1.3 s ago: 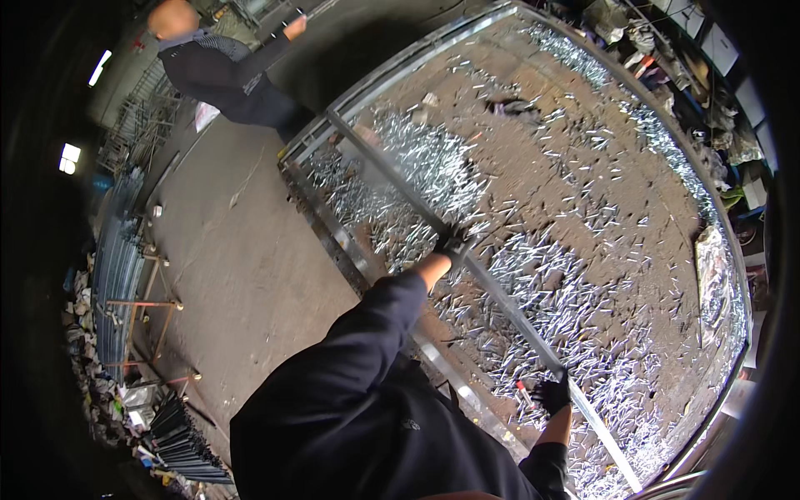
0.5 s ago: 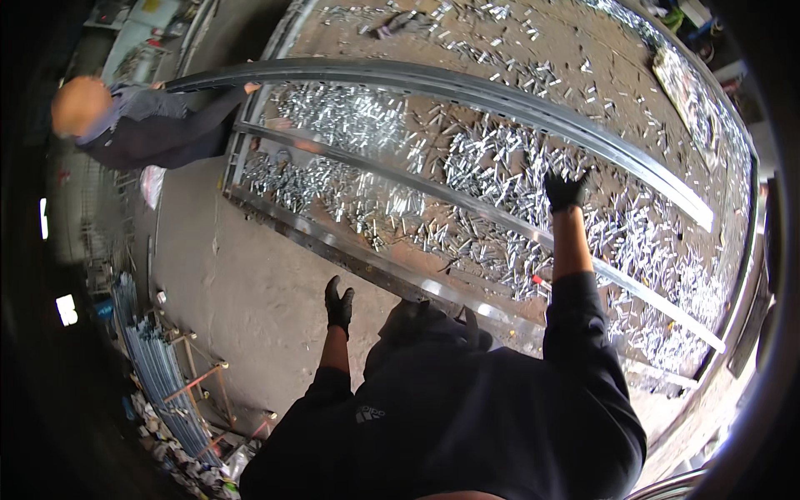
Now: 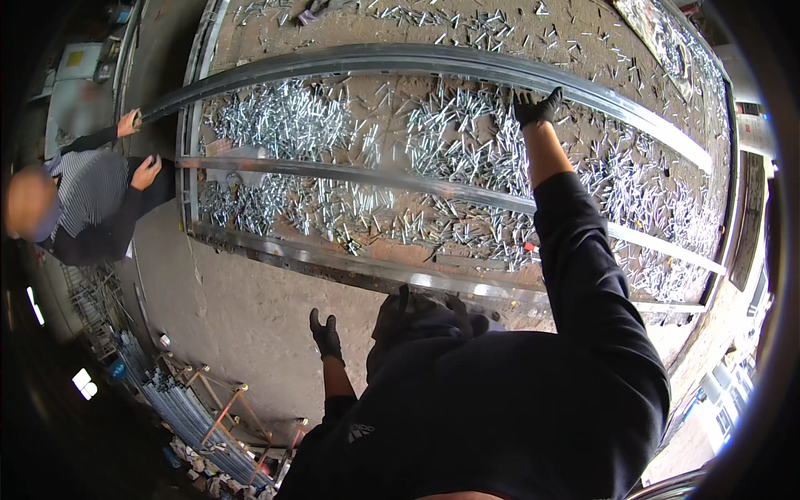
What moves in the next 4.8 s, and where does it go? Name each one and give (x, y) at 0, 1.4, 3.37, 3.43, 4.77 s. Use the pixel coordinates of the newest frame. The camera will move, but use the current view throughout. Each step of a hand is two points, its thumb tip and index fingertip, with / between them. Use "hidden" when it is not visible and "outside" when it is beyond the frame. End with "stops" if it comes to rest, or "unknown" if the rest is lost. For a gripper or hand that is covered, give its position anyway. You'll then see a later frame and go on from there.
long galvanized steel rail with punched holes: (438, 62) (497, 254) (469, 260) (470, 260) (540, 265)
left hand: (332, 317)/(314, 308) (306, 167)/(334, 159) (403, 234)/(375, 236) (400, 232)/(377, 232) (388, 216)/(384, 221)
right hand: (561, 88)/(532, 91) (638, 323)/(631, 314) (597, 275)/(586, 277) (598, 277)/(588, 278) (626, 270)/(622, 268)

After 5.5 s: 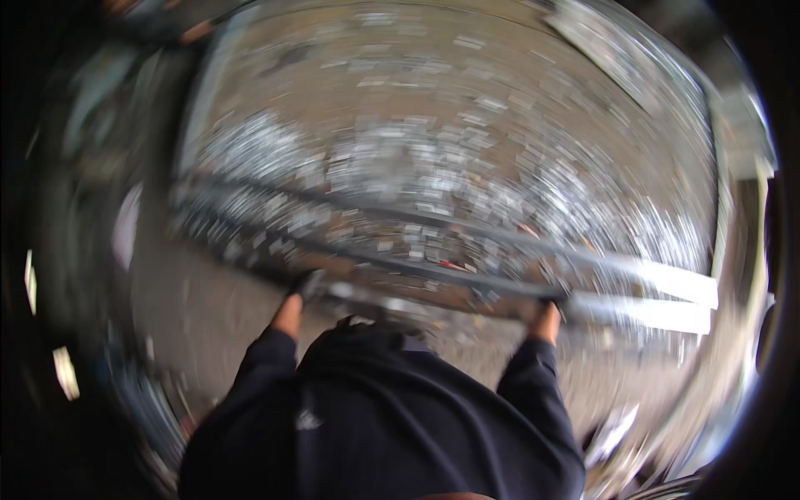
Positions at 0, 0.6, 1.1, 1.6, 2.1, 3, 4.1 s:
long galvanized steel rail with punched holes: (431, 272) (350, 216) (350, 216) hidden hidden hidden hidden
left hand: (322, 269)/(328, 275) (312, 413)/(321, 414) (305, 440)/(310, 438) (321, 428)/(330, 422) (277, 415)/(286, 406) (257, 481)/(264, 472) (247, 465)/(250, 463)
right hand: (559, 294)/(546, 291) (478, 287)/(475, 290) (301, 309)/(308, 306) (223, 317)/(230, 313) (179, 369)/(185, 365) (182, 406)/(183, 405) (249, 473)/(250, 471)

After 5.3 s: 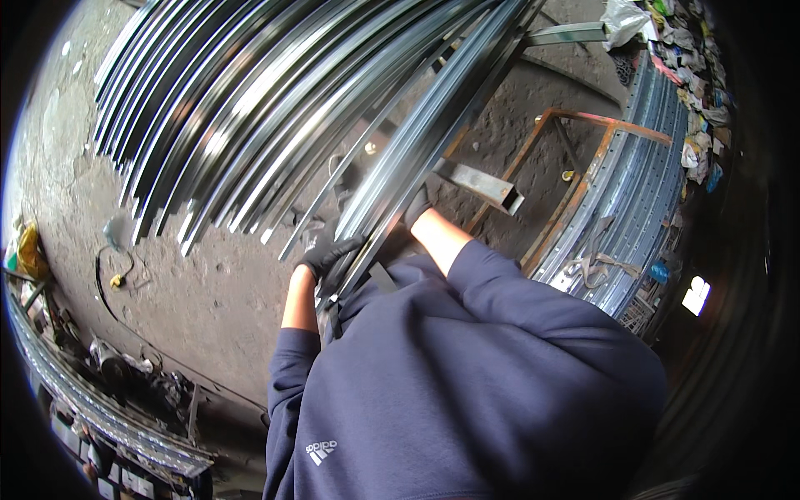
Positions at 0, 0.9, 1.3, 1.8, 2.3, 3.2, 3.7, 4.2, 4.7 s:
bundle of thin steel tubes: (425, 125) (428, 125) (436, 130) (400, 178) (360, 276) (234, 423) (156, 435) (135, 449) (120, 451)
left hand: (364, 241)/(344, 217) (357, 229)/(338, 202) (381, 247)/(354, 215) (300, 336)/(271, 301) (306, 374)/(278, 355) (243, 431)/(223, 428) (213, 440)/(198, 440) (192, 444)/(188, 447) (177, 450)/(182, 453)
right hand: (408, 166)/(388, 168) (403, 160)/(385, 159) (435, 146)/(406, 143) (377, 176)/(361, 182) (412, 108)/(403, 118) (215, 275)/(221, 284) (113, 357)/(117, 361) (104, 422)/(105, 424) (123, 440)/(124, 442)

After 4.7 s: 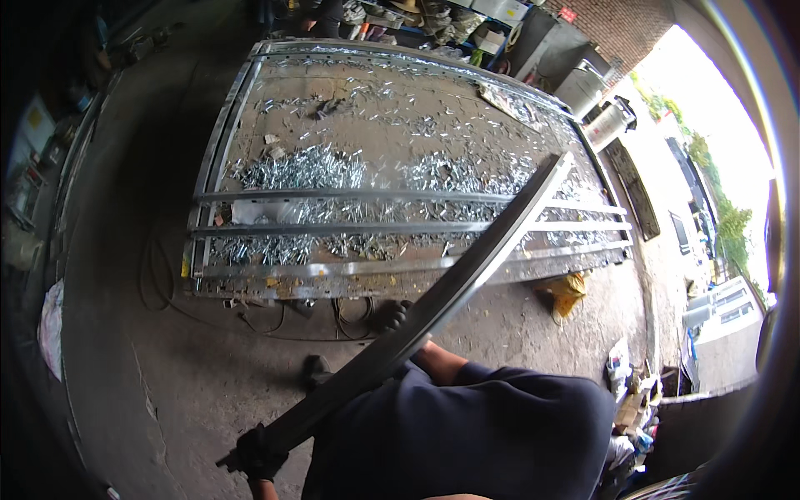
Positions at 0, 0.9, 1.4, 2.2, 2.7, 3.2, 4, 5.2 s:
long galvanized steel rail with punched holes: (412, 196) (412, 196) (412, 196) (412, 196) (412, 196) (412, 196) (412, 196) (346, 184)
bundle of thin steel tubes: (431, 312) (437, 150) (449, 203) (441, 297) stops
single thin steel tube: hidden hidden hidden (435, 241) (435, 241) (362, 186) (320, 166) (276, 195)
left hand: (283, 446)/(266, 432) (429, 310)/(426, 312) (425, 317)/(430, 321) (355, 358)/(360, 361) (293, 435)/(295, 435) (223, 382)/(227, 384) (212, 249)/(208, 237) (262, 209)/(266, 198)
right hand: (411, 302)/(411, 309) (427, 167)/(414, 171) (437, 321)/(426, 329) (471, 362)/(469, 353) (430, 314)/(437, 306) (362, 314)/(358, 310) (323, 303)/(325, 304) (251, 322)/(255, 323)

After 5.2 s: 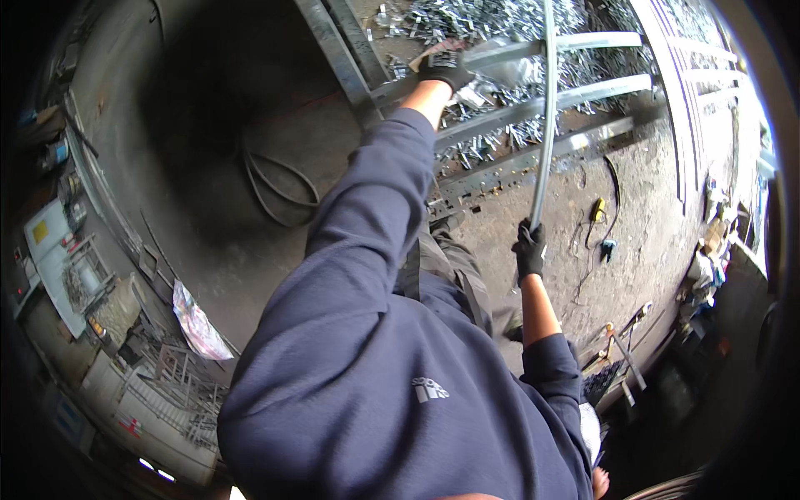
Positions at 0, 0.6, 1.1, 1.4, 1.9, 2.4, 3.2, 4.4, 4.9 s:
long galvanized steel rail with punched holes: (600, 39) (521, 78) (557, 132) stops
single thin steel tube: (551, 75) (573, 160) (576, 233) (544, 257) (507, 320) (505, 328) (502, 291) (450, 109) (428, 80)
left hand: (472, 71)/(461, 50) (437, 106)/(426, 72) (499, 274)/(504, 268) (517, 266)/(514, 269) (488, 227)/(490, 228) (474, 211)/(475, 208) (409, 251)/(403, 241) (375, 121)/(359, 101) (392, 35)/(397, 41)
right hand: (522, 224)/(525, 223) (516, 234)/(522, 229) (527, 298)/(520, 311) (514, 353)/(504, 358) (496, 356)/(493, 359) (505, 373)/(501, 374) (507, 331)/(502, 335) (471, 209)/(473, 197) (486, 266)/(484, 274)

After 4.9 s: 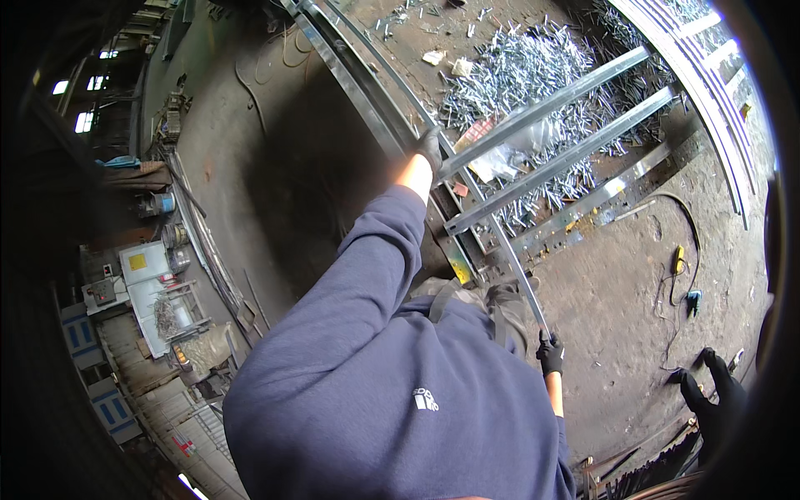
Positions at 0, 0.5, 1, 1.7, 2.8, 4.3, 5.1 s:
long galvanized steel rail with punched holes: (635, 56) (635, 56) (635, 56) (635, 56) (635, 56) (537, 108) (481, 138)
single thin steel tube: (456, 162) (452, 157) (456, 168) (459, 178) (453, 176) (452, 169) (461, 185)
left hand: (437, 126)/(444, 130) (434, 126)/(443, 129) (442, 138)/(445, 137) (433, 122)/(436, 132) (444, 139)/(437, 141) (421, 170)/(409, 161) (505, 268)/(510, 265)
right hand: (542, 330)/(541, 339) (535, 307)/(534, 318) (530, 311)/(530, 312) (520, 298)/(521, 293) (524, 298)/(520, 303) (565, 208)/(561, 200) (537, 201)/(546, 190)

